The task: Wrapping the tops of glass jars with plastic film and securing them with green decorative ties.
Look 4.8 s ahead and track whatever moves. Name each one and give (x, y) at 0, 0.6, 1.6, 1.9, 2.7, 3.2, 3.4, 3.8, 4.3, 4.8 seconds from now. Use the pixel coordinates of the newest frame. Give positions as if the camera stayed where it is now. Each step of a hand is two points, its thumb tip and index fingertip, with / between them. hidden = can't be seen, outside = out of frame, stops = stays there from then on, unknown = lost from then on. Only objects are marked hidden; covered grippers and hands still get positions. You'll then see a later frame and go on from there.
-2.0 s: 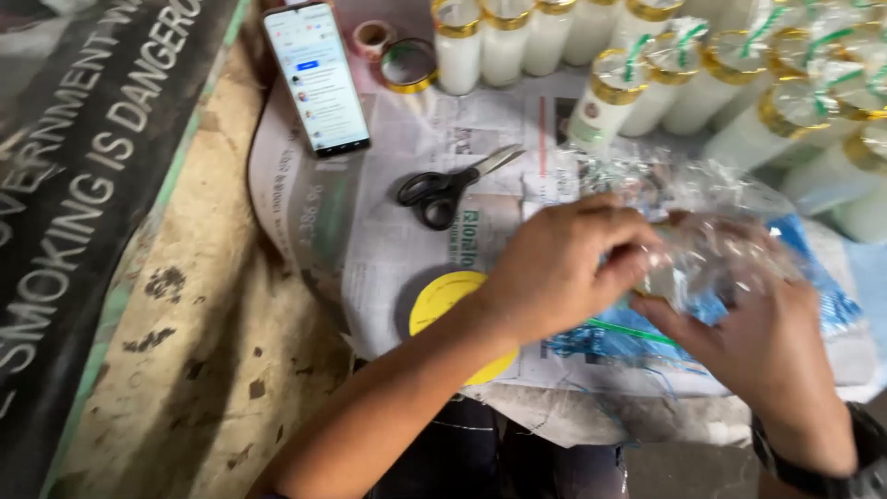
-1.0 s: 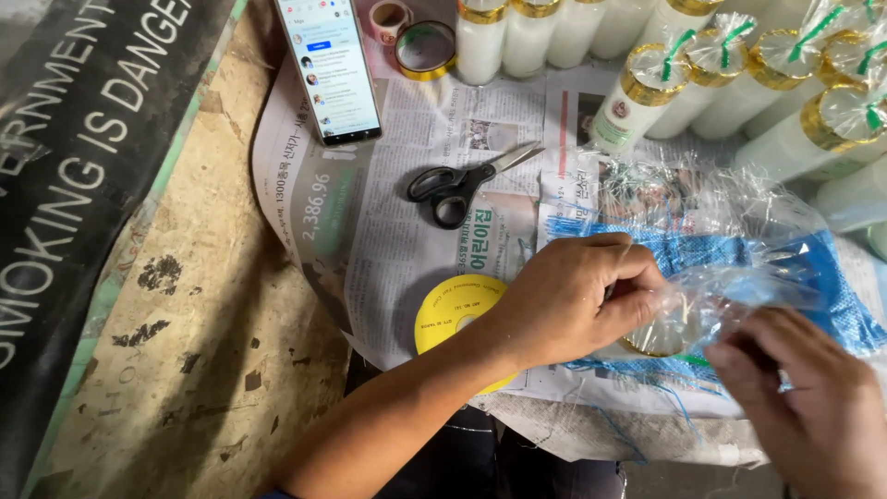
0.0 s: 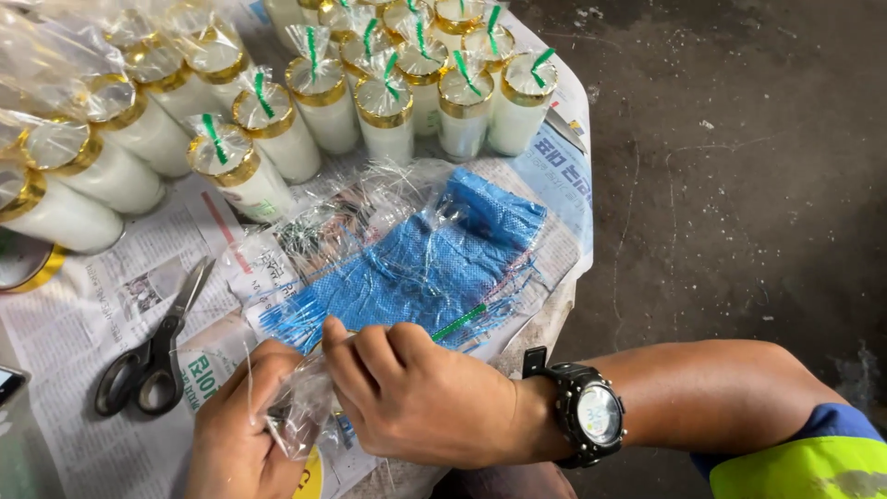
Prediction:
plastic-wrapped white glass jar with gold rim: (322, 395) (343, 377) (333, 397) (322, 404) (299, 403) (323, 461) (340, 405) (352, 346) (302, 457) (335, 372)
left hand: (301, 399)/(308, 384) (313, 360)/(321, 358) (303, 381)/(294, 393) (299, 394)/(292, 386) (208, 378)/(263, 376) (341, 359)/(288, 358) (293, 399)/(294, 397) (34, 332)/(99, 328) (290, 303)/(288, 293) (285, 344)/(275, 370)
right hand: (345, 377)/(334, 333) (368, 379)/(373, 360) (359, 365)/(400, 378) (358, 366)/(414, 386) (335, 329)/(328, 331) (293, 415)/(276, 417) (383, 323)/(374, 348) (391, 278)/(357, 297) (329, 362)/(316, 389) (366, 289)/(356, 303)

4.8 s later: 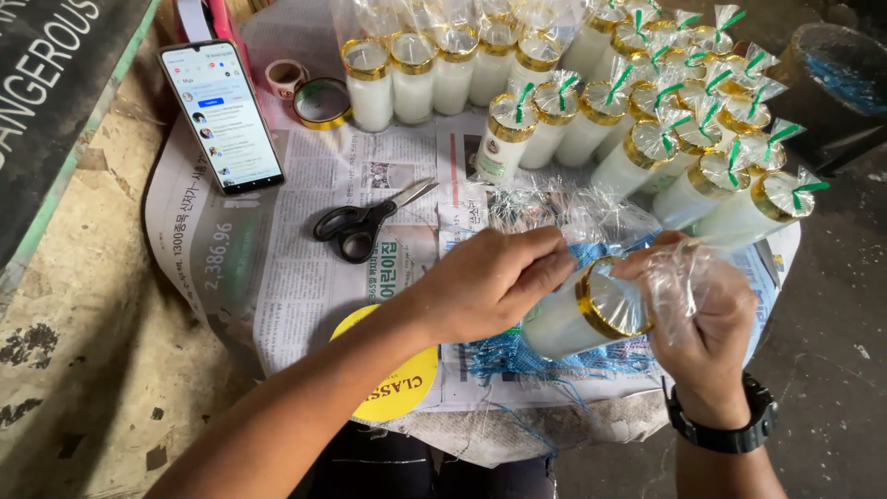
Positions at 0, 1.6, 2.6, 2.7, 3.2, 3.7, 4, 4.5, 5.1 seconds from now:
plastic-wrapped white glass jar with gold rim: (582, 310) hidden (563, 298) (565, 299) (558, 301) (572, 303) (580, 305) (592, 309) (585, 307)
left hand: (569, 268)/(536, 282) (612, 326)/(615, 322) (584, 352)/(564, 356) (578, 351)/(564, 355) (568, 239)/(577, 223) (584, 276)/(581, 275) (603, 282)/(595, 290) (602, 286)/(595, 285) (601, 276)/(591, 292)
right hand: (664, 266)/(619, 275) (604, 293)/(594, 312) (615, 287)/(614, 276) (628, 287)/(633, 278) (581, 284)/(586, 301) (587, 284)/(587, 291) (600, 289)/(590, 282) (626, 296)/(620, 292) (610, 303)/(611, 301)

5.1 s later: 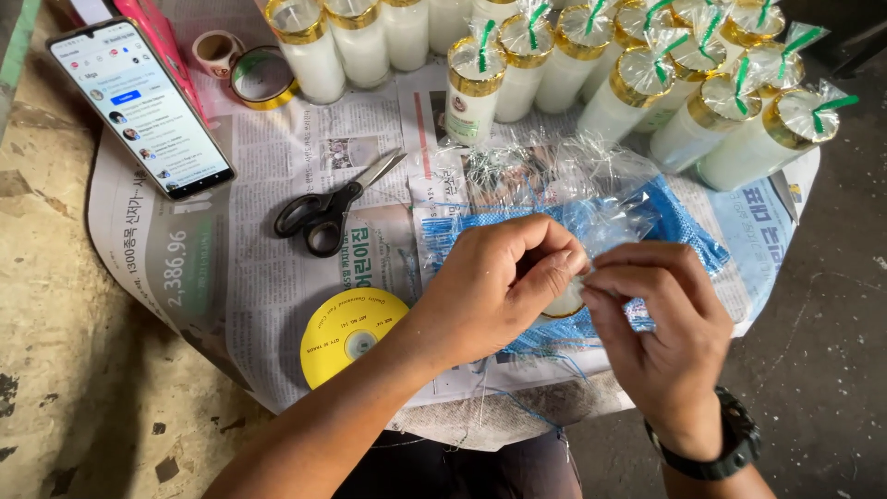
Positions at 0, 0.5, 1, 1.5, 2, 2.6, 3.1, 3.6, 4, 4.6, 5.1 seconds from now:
plastic-wrapped white glass jar with gold rim: (560, 295) (538, 286) (541, 296) (538, 300) (557, 301) (580, 302) (572, 303) (546, 298) stops
black-handled scissors: (338, 202) (338, 202) (338, 202) (338, 202) (338, 202) (338, 202) (338, 202) (338, 202) (355, 189) (343, 186) (394, 234)
left hand: (576, 257)/(568, 274) (550, 241)/(525, 234) (522, 212)/(501, 199) (572, 242)/(572, 246) (579, 285)/(587, 295) (609, 268)/(592, 270) (600, 278)/(583, 288) (509, 208)/(490, 212) (327, 204)/(336, 186) (325, 231)/(335, 200) (398, 290)/(394, 249)
right hand: (591, 283)/(593, 281) (698, 341)/(660, 357) unknown

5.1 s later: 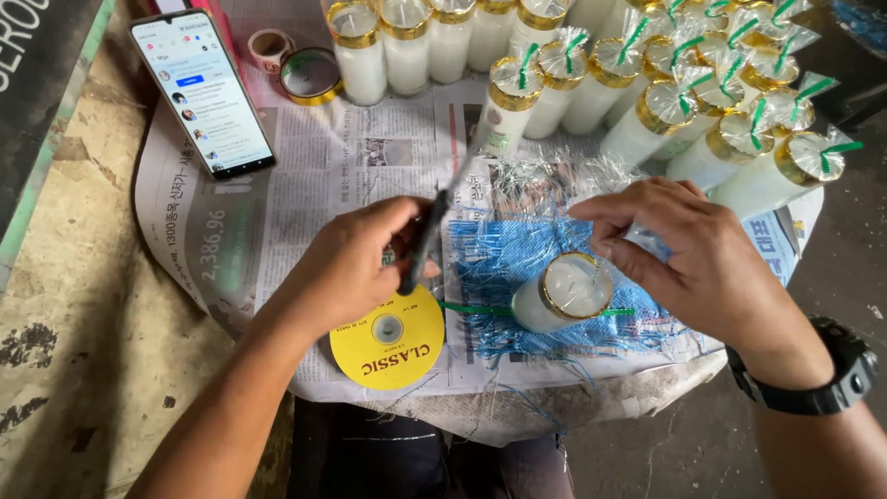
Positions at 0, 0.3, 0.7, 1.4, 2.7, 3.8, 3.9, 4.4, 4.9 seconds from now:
plastic-wrapped white glass jar with gold rim: (561, 294) (561, 294) (561, 294) (561, 294) (561, 294) (561, 294) (561, 294) (561, 294) (543, 252)
black-handled scissors: (434, 215) (491, 250) (520, 247) (363, 191) (352, 193) stops
green decorative tie: hidden hidden hidden hidden (491, 290) (574, 167) (562, 186) (562, 253) (554, 224)
left hand: (429, 269)/(430, 230) (427, 255)/(483, 213) (466, 247)/(494, 214) (355, 218)/(347, 199) (484, 292)/(475, 290) (554, 161)/(539, 169) (545, 178)/(538, 183) (544, 258)/(557, 243) (554, 222)/(553, 224)
right hand: (602, 247)/(580, 211) (624, 258)/(596, 273) (676, 246)/(657, 248) (591, 337)/(621, 297) (506, 336)/(515, 278) (604, 172)/(592, 162) (602, 189)/(604, 180) (565, 265)/(585, 271) (566, 232)/(566, 231)

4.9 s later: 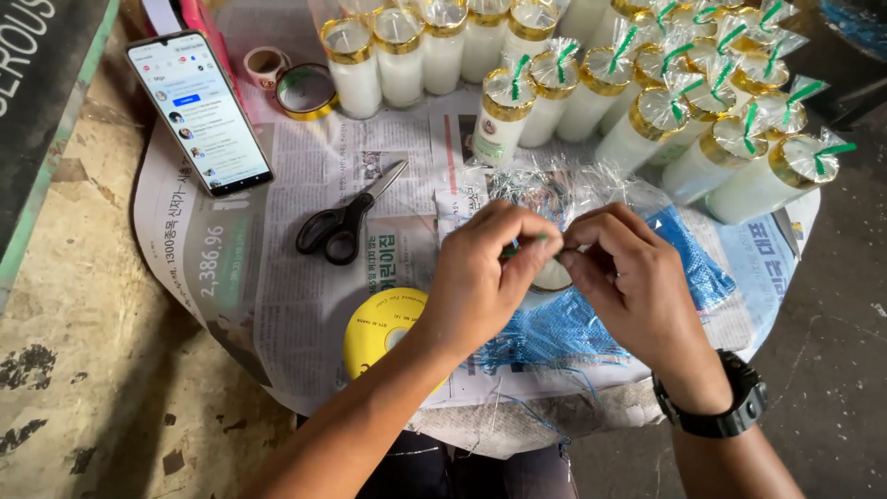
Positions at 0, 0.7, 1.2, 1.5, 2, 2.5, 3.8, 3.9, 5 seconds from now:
black-handled scissors: (352, 212) (352, 212) (352, 212) (352, 212) (352, 212) (352, 212) (522, 369) (530, 364) (513, 237)
green decorative tie: (557, 247) (573, 251) (559, 262) (568, 268) (553, 279) (573, 278) (588, 260) (586, 261) (581, 251)
left hand: (557, 247)/(556, 247) (560, 246)/(554, 258) (537, 269)/(513, 268) (518, 289)/(503, 292) (543, 305)/(525, 312) (574, 334)/(561, 336) (509, 441)/(523, 375) (517, 434)/(532, 380) (457, 248)/(484, 211)
right hand: (569, 254)/(569, 253) (597, 249)/(589, 245) (586, 261)/(587, 262) (632, 258)/(631, 254) (576, 229)/(534, 242) (573, 228)/(546, 238) (616, 285)/(616, 288) (615, 283)/(614, 290) (603, 205)/(598, 208)

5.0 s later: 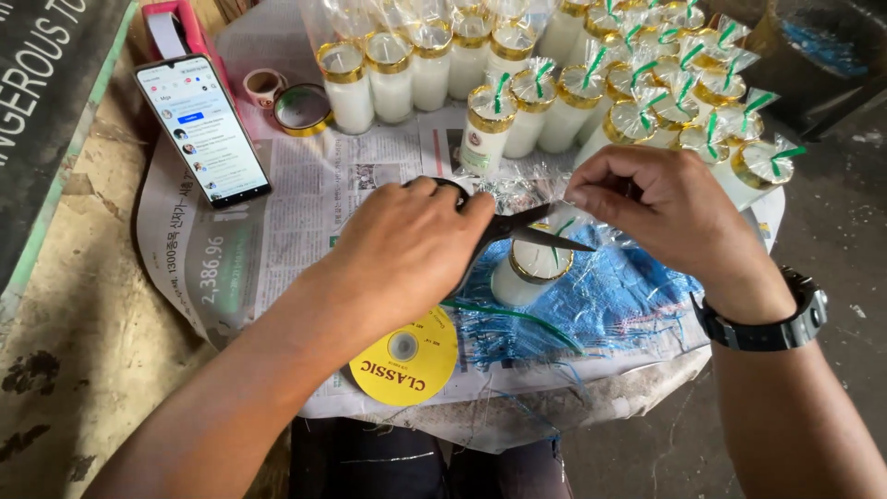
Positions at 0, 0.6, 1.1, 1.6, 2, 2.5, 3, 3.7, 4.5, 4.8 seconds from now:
plastic-wrapped white glass jar with gold rim: (529, 268) (529, 268) (565, 227) outside (571, 59) (571, 59) hidden hidden hidden hidden
black-handled scissors: (496, 226) (429, 189) (370, 182) (355, 178) (350, 173) (347, 167) (324, 156) (293, 229) stops
green decorative tie: (557, 240) (557, 240) (615, 171) outside (584, 31) hidden hidden hidden hidden hidden
plastic-wrapped white glass jar with gold rim: (509, 54) (509, 54) (509, 54) (509, 54) (509, 54) (510, 64) (579, 75) (522, 271) (509, 252) (509, 252)
left hand: (446, 237)/(470, 204) (406, 220)/(399, 198) (358, 228)/(356, 177) (355, 230)/(350, 179) (358, 224)/(346, 173) (352, 220)/(340, 171) (342, 205)/(322, 169) (382, 233)/(402, 215) (429, 241)/(429, 253) (413, 245)/(410, 276)
right hand: (574, 194)/(571, 197) (645, 181)/(651, 144) (592, 240)/(597, 181) outside (557, 55)/(595, 25) outside (643, 4)/(633, 29) (585, 205)/(580, 229) (481, 303)/(495, 211) (520, 288)/(492, 296)

